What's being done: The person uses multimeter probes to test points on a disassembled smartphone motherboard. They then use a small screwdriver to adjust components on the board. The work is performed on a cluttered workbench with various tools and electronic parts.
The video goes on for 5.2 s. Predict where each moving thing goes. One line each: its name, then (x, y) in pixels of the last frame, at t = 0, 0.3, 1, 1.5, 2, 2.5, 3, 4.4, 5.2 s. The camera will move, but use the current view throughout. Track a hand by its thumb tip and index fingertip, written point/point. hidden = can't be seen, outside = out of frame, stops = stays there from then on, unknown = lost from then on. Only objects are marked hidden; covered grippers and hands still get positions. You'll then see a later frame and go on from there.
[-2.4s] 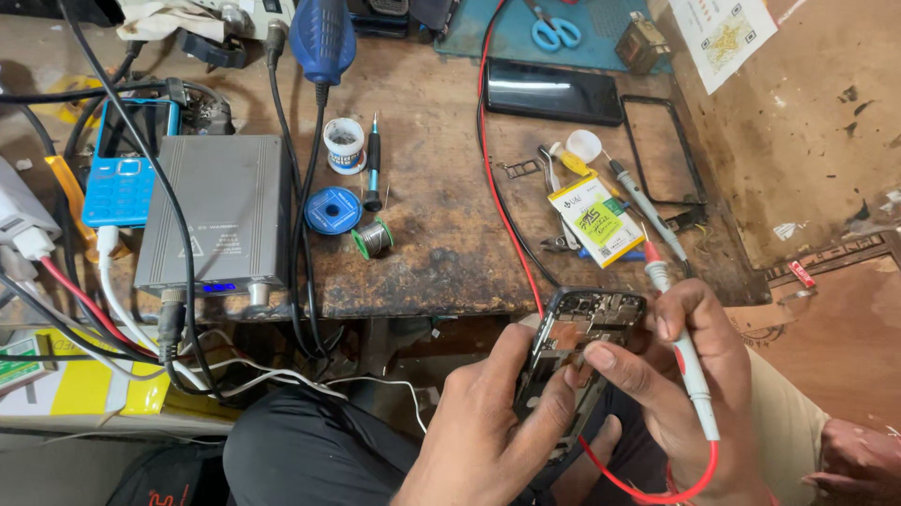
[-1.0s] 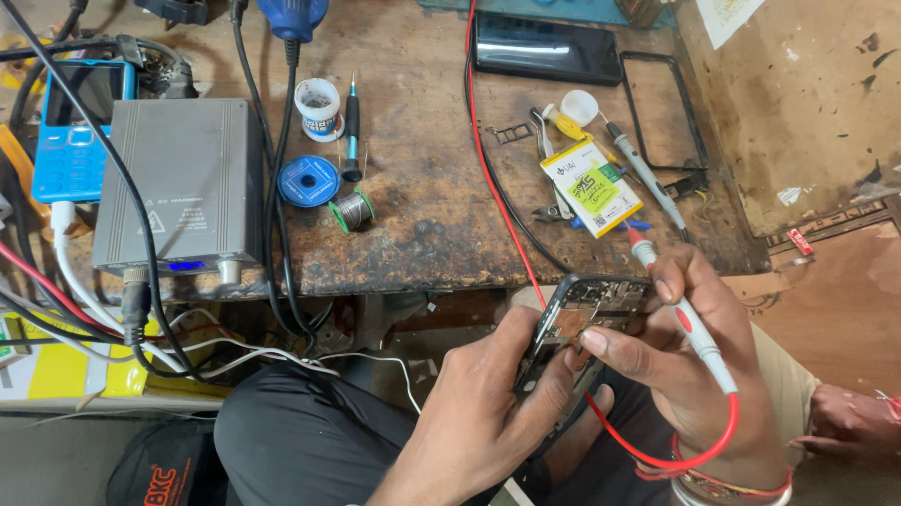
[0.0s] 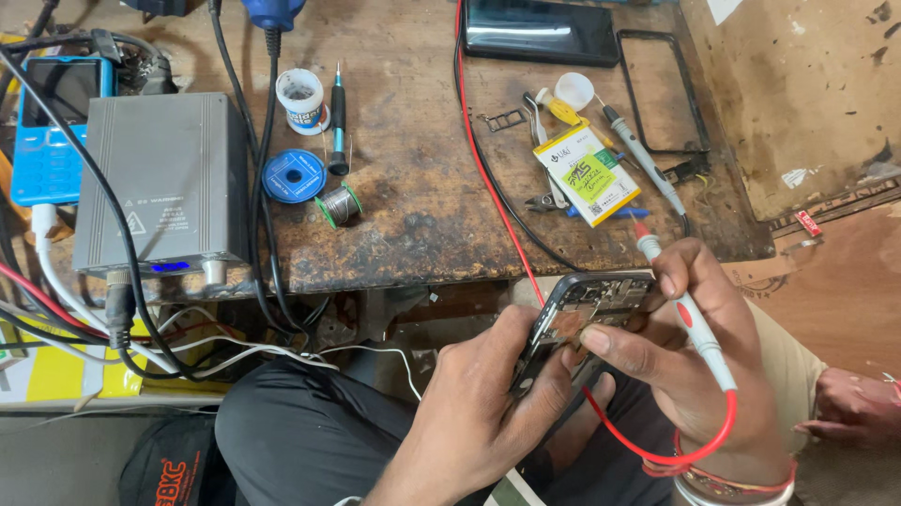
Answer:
disassembled smartphone: (574, 349) (569, 347) (577, 338) (574, 336) (540, 339) (427, 244) (420, 244) (446, 222) (446, 222)
red multimeter probe: (687, 315) (687, 324) (692, 322) (689, 328) (660, 304) (769, 240) (733, 218) (789, 410) (559, 246)
black multimeter probe: (642, 157) (642, 157) (642, 157) (642, 157) (642, 157) (642, 157) (642, 157) (471, 330) (454, 252)
left hand: (565, 368)/(551, 334) (564, 366)/(557, 318) (566, 376)/(550, 337) (565, 373)/(555, 327) (554, 339)/(532, 310) (433, 267)/(406, 229) (498, 316)/(380, 210) (467, 267)/(472, 228) (474, 194)/(462, 185)
right hand: (607, 343)/(667, 289) (606, 343)/(669, 299) (604, 346)/(677, 300) (606, 343)/(677, 310) (573, 320)/(642, 283) (689, 194)/(744, 216) (673, 198)/(718, 213) (683, 474)/(727, 386) (559, 253)/(551, 222)

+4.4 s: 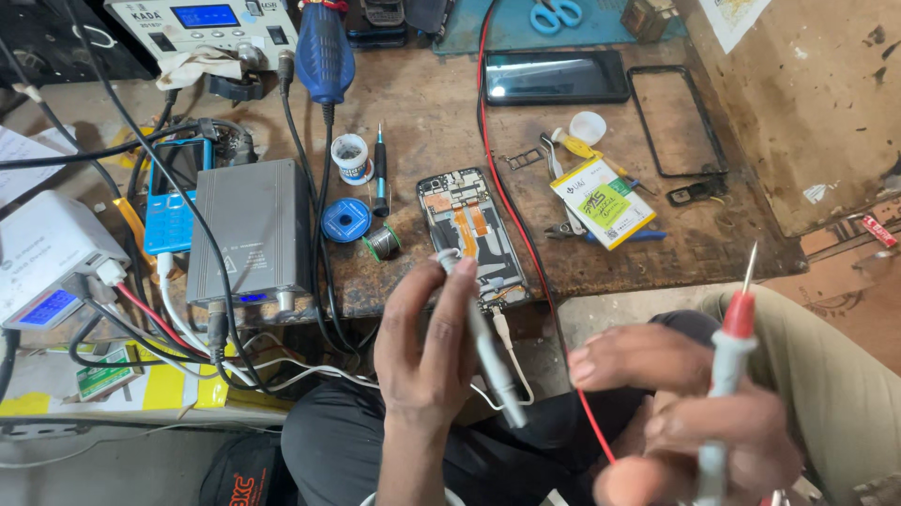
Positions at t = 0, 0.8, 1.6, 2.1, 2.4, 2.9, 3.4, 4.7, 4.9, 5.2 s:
red multimeter probe: (722, 408) (575, 264) (574, 351) (566, 349) (565, 352) (562, 355) (559, 349) (550, 335) stops
black multimeter probe: (486, 344) (474, 270) (530, 405) (516, 383) (513, 384) (507, 367) (505, 365) stops
left hand: (469, 290)/(465, 259) (488, 221)/(476, 214) (517, 379)/(525, 394) (494, 353)/(507, 374) (491, 350)/(504, 377) (485, 332)/(500, 353) (489, 335)/(503, 354) (493, 345)/(497, 355) stops
right hand: (630, 461)/(676, 388) (574, 270)/(567, 241) (578, 337)/(564, 356) (575, 335)/(563, 355) (578, 336)/(567, 357) (576, 338)/(566, 359) (573, 336)/(561, 356) (566, 315)/(550, 347) (567, 312)/(549, 349) (565, 326)/(553, 353)

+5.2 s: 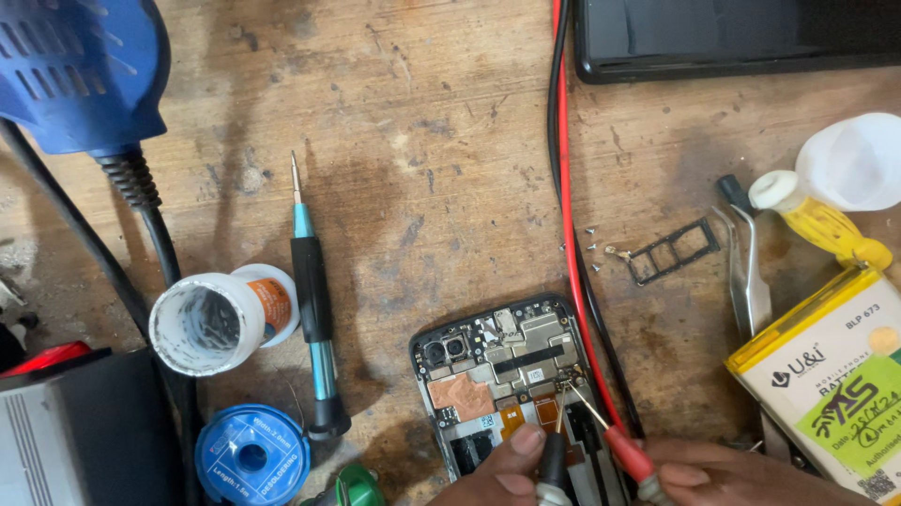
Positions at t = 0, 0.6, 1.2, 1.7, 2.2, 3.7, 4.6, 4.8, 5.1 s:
red multimeter probe: (633, 461) (587, 392) outside outside outside outside outside outside (582, 446)
black multimeter probe: (552, 471) (511, 361) (517, 472) outside outside outside outside outside (482, 396)
left hand: (543, 452)/(538, 437) (529, 365)/(518, 341) (556, 431)/(536, 453) outside outside outside outside outside (480, 387)/(474, 381)
right hand: (669, 467)/(632, 462) (606, 403)/(625, 367) outside/(716, 479) outside outside (689, 478)/(657, 478) outside/(650, 478) outside/(694, 482) (615, 471)/(612, 431)

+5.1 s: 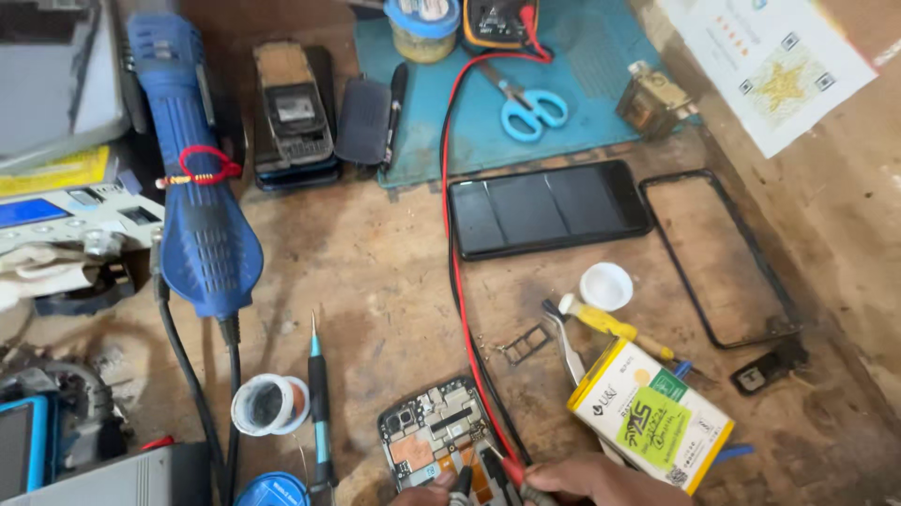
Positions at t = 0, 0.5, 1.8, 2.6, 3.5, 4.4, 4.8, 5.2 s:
red multimeter probe: (524, 485) (552, 473) outside (537, 478) (556, 476) outside outside (515, 474)
black multimeter probe: (460, 489) (466, 453) outside (465, 470) (471, 458) outside outside (454, 483)
left hand: (458, 480)/(452, 476) (455, 458)/(457, 460) (490, 498)/(470, 493) (457, 473)/(452, 470) (464, 467)/(464, 472) (489, 504)/(462, 495) outside (437, 464)/(447, 453)
right hand: (552, 503)/(542, 467) (547, 463)/(564, 451) (548, 490)/(566, 453) (542, 487)/(551, 455) (544, 466)/(561, 449) outside/(564, 457) outside/(563, 459) (555, 500)/(541, 464)

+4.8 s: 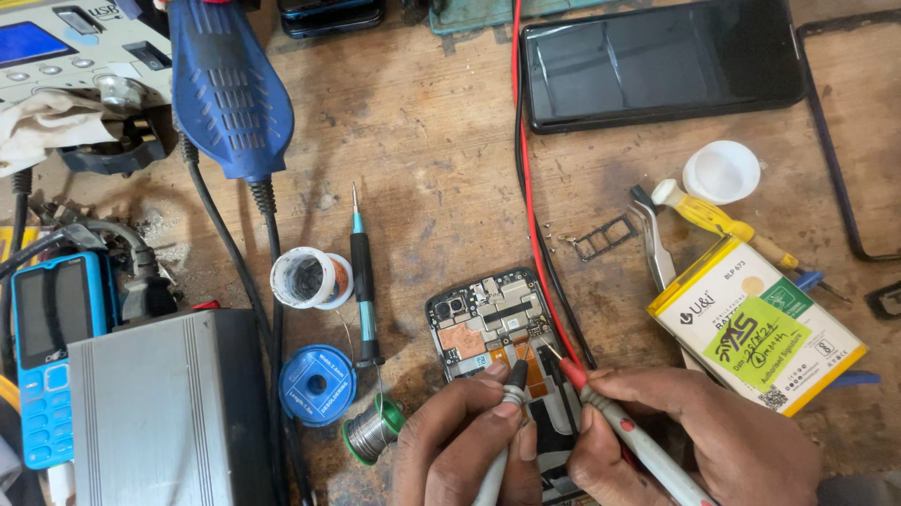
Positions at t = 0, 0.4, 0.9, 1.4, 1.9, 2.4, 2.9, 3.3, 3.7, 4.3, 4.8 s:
red multimeter probe: (633, 433) (558, 386) (650, 433) (648, 434) (651, 436) (593, 398) (670, 445) (657, 443) (634, 432) (627, 426) (669, 449)
black multimeter probe: (503, 439) (492, 383) (511, 439) (512, 443) (516, 443) (497, 372) (517, 457) (512, 455) (512, 417) (512, 381) (513, 461)
left hand: (529, 427)/(505, 422) (476, 365)/(486, 357) (527, 420)/(506, 421) (544, 418)/(520, 408) (548, 412)/(528, 398) (491, 378)/(488, 379) (548, 420)/(527, 414) (546, 422)/(525, 408) (523, 410)/(509, 404) (522, 398)/(510, 393) (551, 421)/(528, 407)
right hand: (586, 440)/(621, 382) (599, 414)/(587, 379) (603, 414)/(632, 381) (598, 423)/(631, 378) (599, 415)/(632, 376) (591, 403)/(607, 380) (608, 412)/(639, 378) (604, 431)/(628, 379) (599, 406)/(627, 386) (603, 399)/(625, 388) (604, 417)/(633, 374)

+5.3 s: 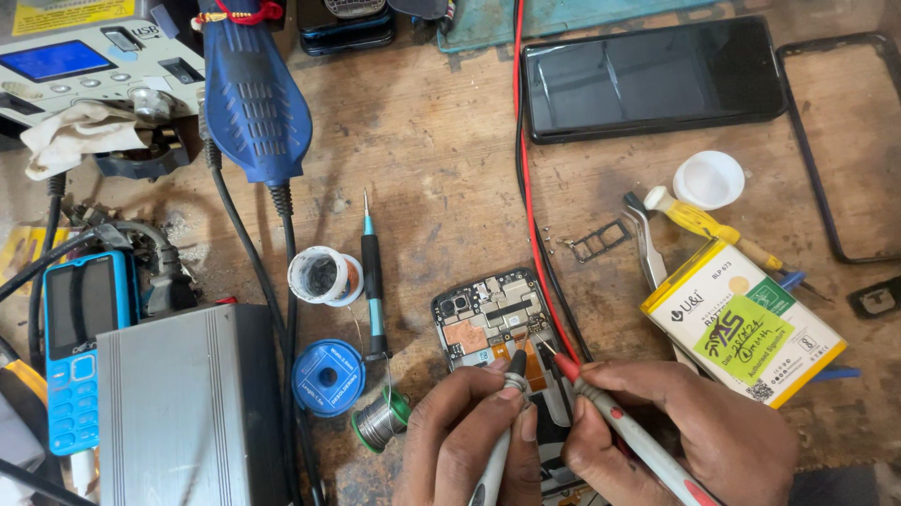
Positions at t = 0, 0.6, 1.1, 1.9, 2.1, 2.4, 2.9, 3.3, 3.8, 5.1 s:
disassembled smartphone: (510, 372) (510, 372) (510, 372) (510, 372) (510, 372) (510, 372) (510, 372) (523, 394) (518, 444) outside
red multimeter probe: (636, 436) (638, 425) (597, 405) (675, 450) (735, 473) (762, 475) outside outside (891, 267) (891, 267)
black multimeter probe: (500, 439) (505, 429) (501, 385) (494, 456) (503, 466) (553, 485) (701, 499) outside (883, 200) (883, 200)
left hand: (531, 410)/(513, 395) (533, 407)/(513, 396) (524, 397)/(505, 392) (525, 429)/(509, 418) (546, 477)/(523, 471) outside outside outside outside outside
right hand: (580, 408)/(605, 370) (592, 410)/(614, 365) (580, 392)/(602, 376) (595, 425)/(616, 382) (671, 475)/(677, 416) outside/(771, 484) outside outside outside outside

